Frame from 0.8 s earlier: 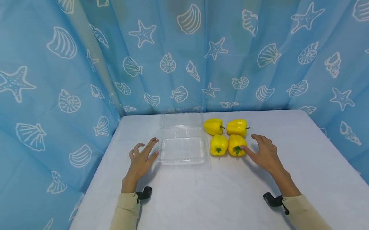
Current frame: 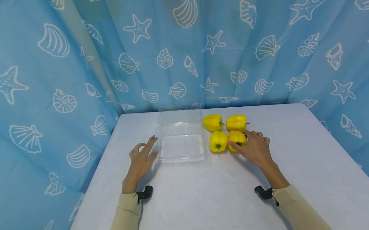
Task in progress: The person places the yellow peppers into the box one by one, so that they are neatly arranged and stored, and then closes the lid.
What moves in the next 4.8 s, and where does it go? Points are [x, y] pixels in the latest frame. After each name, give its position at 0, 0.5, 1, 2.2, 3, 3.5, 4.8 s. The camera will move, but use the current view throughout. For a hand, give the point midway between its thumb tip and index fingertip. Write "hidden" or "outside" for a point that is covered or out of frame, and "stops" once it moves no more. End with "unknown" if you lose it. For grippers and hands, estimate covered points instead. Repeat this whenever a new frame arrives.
yellow bell pepper: [237, 140] [239, 140] [242, 138] [228, 131] [212, 132] [203, 130] [179, 132]
right hand: [238, 136] [240, 137] [243, 135] [230, 130] [216, 131] [208, 130] [186, 132]

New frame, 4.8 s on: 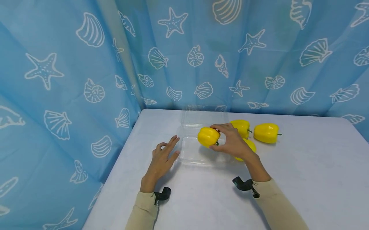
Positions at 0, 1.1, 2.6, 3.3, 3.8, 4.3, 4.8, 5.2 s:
yellow bell pepper: [209, 137] [196, 136] [191, 137] [194, 148] stops
right hand: [211, 136] [200, 136] [194, 136] [213, 129] [232, 134] [245, 138] [249, 142] [248, 144]

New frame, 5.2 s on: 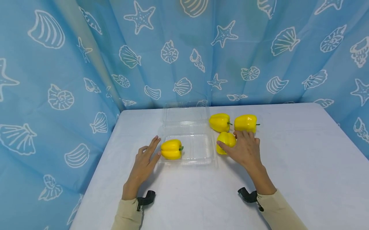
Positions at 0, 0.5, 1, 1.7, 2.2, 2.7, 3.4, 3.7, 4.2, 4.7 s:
yellow bell pepper: [226, 143] [227, 143] [230, 139] [225, 131] [216, 128] [202, 127] [188, 128] [183, 129] [177, 129] [173, 131]
right hand: [228, 138] [229, 140] [232, 136] [228, 130] [219, 128] [207, 128] [194, 129] [190, 129] [184, 129] [180, 130]

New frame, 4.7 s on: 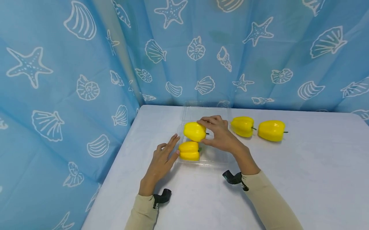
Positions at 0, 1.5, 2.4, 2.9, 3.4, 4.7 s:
right hand: [201, 131] [201, 132] [197, 132] [203, 130] [215, 127] [269, 122]

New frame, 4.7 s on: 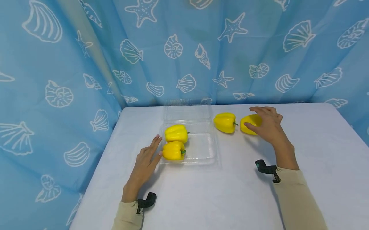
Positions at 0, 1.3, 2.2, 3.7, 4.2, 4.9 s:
yellow bell pepper: [252, 125] [254, 124] [255, 122] [249, 119] [246, 119] [241, 120]
right hand: [249, 117] [256, 121] [257, 119] [251, 117] [248, 117] [244, 118]

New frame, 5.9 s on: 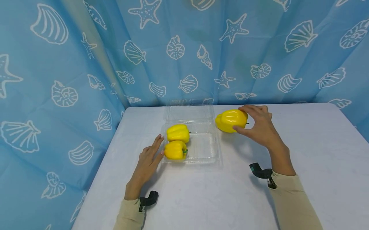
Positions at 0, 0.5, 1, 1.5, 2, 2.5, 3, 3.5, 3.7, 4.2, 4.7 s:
yellow bell pepper: [234, 120] [231, 121] [227, 122] [223, 122] [218, 123] [213, 125] [205, 126] [202, 129] [202, 130] stops
right hand: [237, 119] [235, 120] [230, 120] [227, 121] [222, 122] [216, 123] [209, 125] [206, 127] [206, 128] stops

